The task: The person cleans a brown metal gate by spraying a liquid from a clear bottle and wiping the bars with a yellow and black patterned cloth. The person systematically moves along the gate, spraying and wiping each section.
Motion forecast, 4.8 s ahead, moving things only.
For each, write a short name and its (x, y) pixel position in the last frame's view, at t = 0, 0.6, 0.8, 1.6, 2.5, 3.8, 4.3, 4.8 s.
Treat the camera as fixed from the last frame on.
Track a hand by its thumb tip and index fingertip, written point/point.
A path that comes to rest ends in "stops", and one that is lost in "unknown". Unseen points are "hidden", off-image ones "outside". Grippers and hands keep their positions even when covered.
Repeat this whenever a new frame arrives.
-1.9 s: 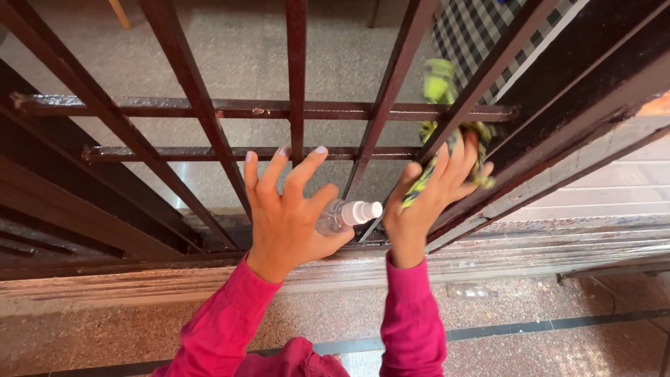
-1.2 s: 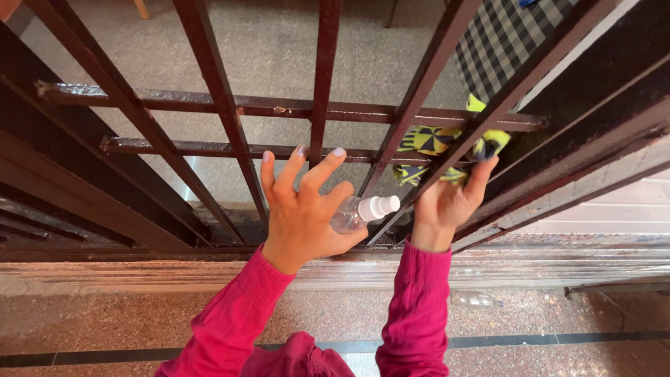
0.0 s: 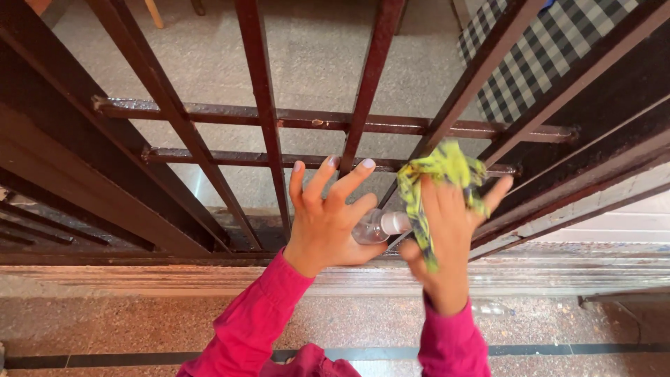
clear spray bottle with white nozzle: (379, 225) (370, 233) (351, 250) (312, 234) (312, 236) (280, 257) (241, 241) (240, 234)
yellow and black patterned cloth: (438, 183) (451, 189) (453, 190) (393, 209) (407, 190) (428, 227) (371, 213) (382, 187)
left hand: (386, 230)/(370, 206) (371, 237)/(360, 214) (349, 251)/(335, 227) (318, 241)/(304, 220) (321, 241)/(309, 225) (289, 257)/(270, 240) (247, 241)/(225, 226) (248, 237)/(229, 219)
right hand: (406, 238)/(424, 173) (420, 230)/(446, 163) (407, 218)/(446, 174) (373, 219)/(393, 200) (448, 206)/(429, 181) (435, 265)/(436, 229) (330, 232)/(331, 214) (316, 193)/(343, 188)

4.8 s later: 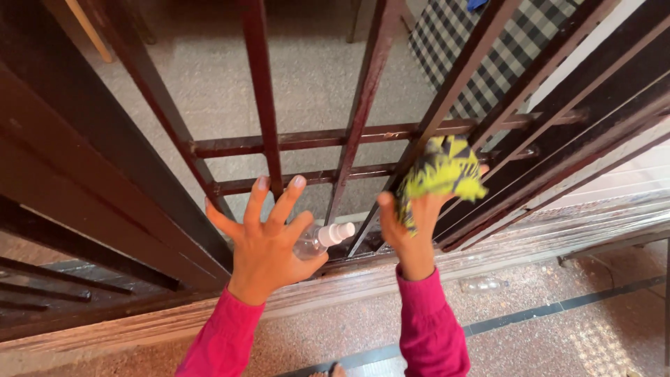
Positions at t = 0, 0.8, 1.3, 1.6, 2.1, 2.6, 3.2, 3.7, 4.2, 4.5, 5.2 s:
clear spray bottle with white nozzle: (318, 239) (315, 239) (315, 241) (324, 240) (332, 241) (333, 236) (337, 238) (338, 237) (339, 243) stops
yellow and black patterned cloth: (440, 173) (428, 178) (422, 167) (442, 171) (407, 178) (414, 174) (448, 226) (384, 172) (409, 183) (408, 155) (387, 193)
left hand: (324, 241)/(307, 226) (332, 237)/(312, 228) (330, 237)/(308, 232) (334, 241)/(313, 232) (336, 237)/(315, 231) (333, 236)/(313, 230) (339, 233)/(319, 229) (342, 234)/(321, 226) (342, 245)/(324, 227) (343, 246)/(324, 228) (341, 248)/(321, 235)
right hand: (381, 189)/(400, 181) (379, 204)/(398, 187) (373, 165)/(414, 178) (399, 174)/(427, 150) (472, 198)/(422, 172) (475, 196)/(437, 169) (482, 264)/(470, 213) (342, 197)/(373, 177) (379, 223)/(379, 206) (388, 181)/(388, 165) (363, 220)/(366, 217)

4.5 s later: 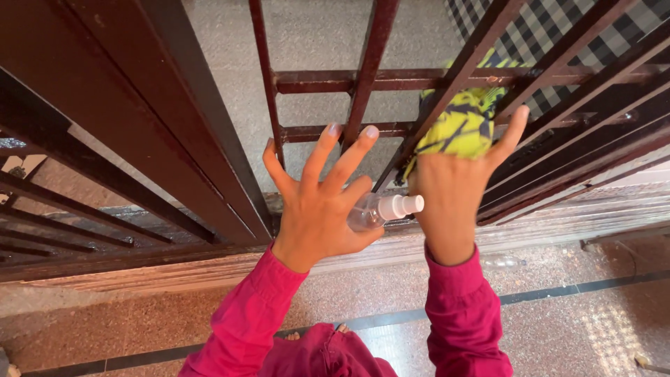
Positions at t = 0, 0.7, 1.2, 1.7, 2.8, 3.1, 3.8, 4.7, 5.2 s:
clear spray bottle with white nozzle: (377, 209) (377, 211) (372, 213) (370, 207) (371, 218) (325, 249) (317, 225) (319, 224) (323, 224)
yellow and black patterned cloth: (459, 117) (422, 162) (410, 124) (414, 156) (464, 198) (441, 175) (411, 145) (364, 187) (377, 134)
left hand: (378, 214)/(360, 193) (376, 216)/(357, 200) (372, 217)/(356, 203) (372, 210)/(355, 187) (371, 222)/(354, 203) (343, 250)/(323, 231) (334, 240)/(327, 220) (339, 228)/(325, 209) (339, 225)/(329, 209)
right hand: (432, 146)/(434, 128) (393, 190)/(397, 187) (471, 144)/(422, 116) (451, 170)/(425, 143) (520, 244)/(483, 179) (400, 204)/(428, 168) (358, 177)/(378, 146) (351, 231)/(353, 211) (435, 141)/(407, 112)

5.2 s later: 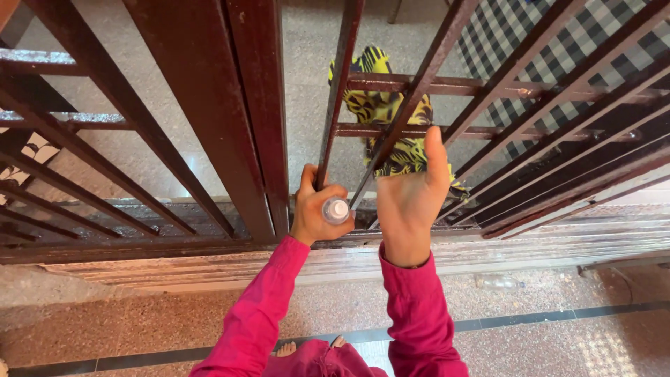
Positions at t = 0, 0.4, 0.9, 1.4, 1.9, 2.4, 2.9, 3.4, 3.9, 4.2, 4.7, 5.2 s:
clear spray bottle with white nozzle: (335, 212) (336, 209) (338, 211) (339, 211) (340, 208) (339, 207) (340, 206) (327, 248) (307, 236) stops
yellow and black patterned cloth: (393, 126) (402, 171) (393, 140) (410, 91) (392, 142) (371, 124) (372, 120) (371, 131) (356, 195) (352, 170) (344, 147) (475, 208)
left hand: (350, 213)/(342, 197) (350, 212)/(341, 196) (352, 213)/(342, 197) (352, 215)/(343, 196) (353, 213)/(348, 191) (351, 215)/(346, 193) (352, 216)/(346, 194) (339, 249)/(330, 233) (316, 249)/(316, 214) (314, 246)/(317, 213) (317, 243)/(322, 212) (318, 241)/(322, 210)
right hand: (442, 133)/(420, 108) (442, 175)/(420, 146) (448, 141)/(415, 119) (384, 135)/(395, 103) (365, 174)/(379, 166) (352, 157)/(352, 137) (359, 152)/(359, 145) (357, 159)/(356, 156) (370, 194)/(357, 173) (374, 157)/(363, 125) (378, 138)/(352, 114) (473, 231)/(478, 193)

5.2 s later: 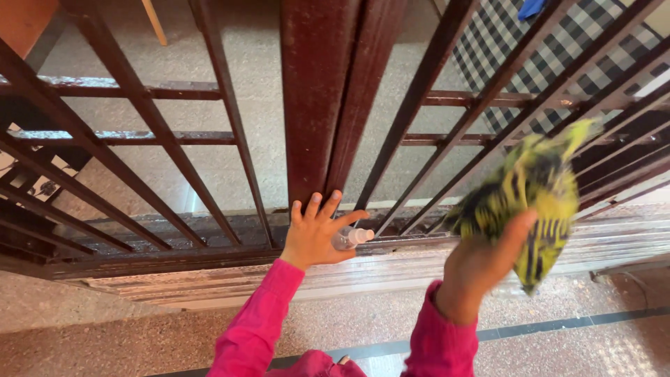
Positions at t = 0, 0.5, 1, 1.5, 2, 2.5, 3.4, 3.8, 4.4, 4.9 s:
clear spray bottle with white nozzle: (350, 238) (349, 240) (371, 246) (379, 209) (384, 211) (382, 212) (382, 205) (385, 211) stops
yellow and black patterned cloth: (526, 199) (439, 155) (487, 138) (481, 123) (449, 118) (504, 169) (511, 130) (508, 141) (422, 232) (446, 159)
left hand: (358, 244)/(366, 212) (355, 248)/(364, 215) (384, 248)/(388, 222) (394, 221)/(389, 203) (397, 217)/(390, 201) stops
right hand: (527, 219)/(526, 186) (403, 166)/(426, 139) (454, 153)/(458, 133) (466, 121)/(483, 105) (436, 138)/(433, 121) (477, 172)/(500, 144) (486, 115)/(498, 110) (470, 144)/(497, 131) (399, 237)/(401, 241) (502, 154)/(467, 141)

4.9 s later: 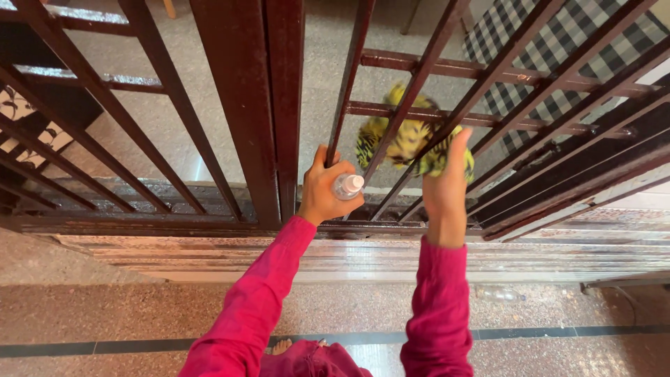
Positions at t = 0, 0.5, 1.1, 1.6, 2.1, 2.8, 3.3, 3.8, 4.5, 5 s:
clear spray bottle with white nozzle: (347, 186) (347, 188) (348, 189) (350, 186) (368, 219) (421, 198) (410, 202) (334, 225) (335, 237) (332, 210)
yellow and black patterned cloth: (410, 136) (421, 153) (386, 200) (390, 196) (346, 242) (393, 209) (412, 214) (396, 228) (388, 188) (421, 185)
left hand: (358, 191)/(350, 175) (359, 193)/(352, 177) (360, 194)/(351, 177) (365, 197)/(357, 174) (375, 217)/(360, 176) (328, 281)/(320, 243) (407, 272)/(405, 224) (334, 211)/(298, 181) (368, 229)/(351, 177) (358, 205)/(338, 172)
right hand: (466, 134)/(436, 120) (442, 155)/(431, 140) (400, 188)/(381, 190) (401, 191)/(382, 198) (369, 243)/(374, 223) (406, 201)/(423, 189) (430, 219)/(405, 215) (409, 239)/(406, 222) (400, 214)/(381, 199) (413, 164)/(451, 116)

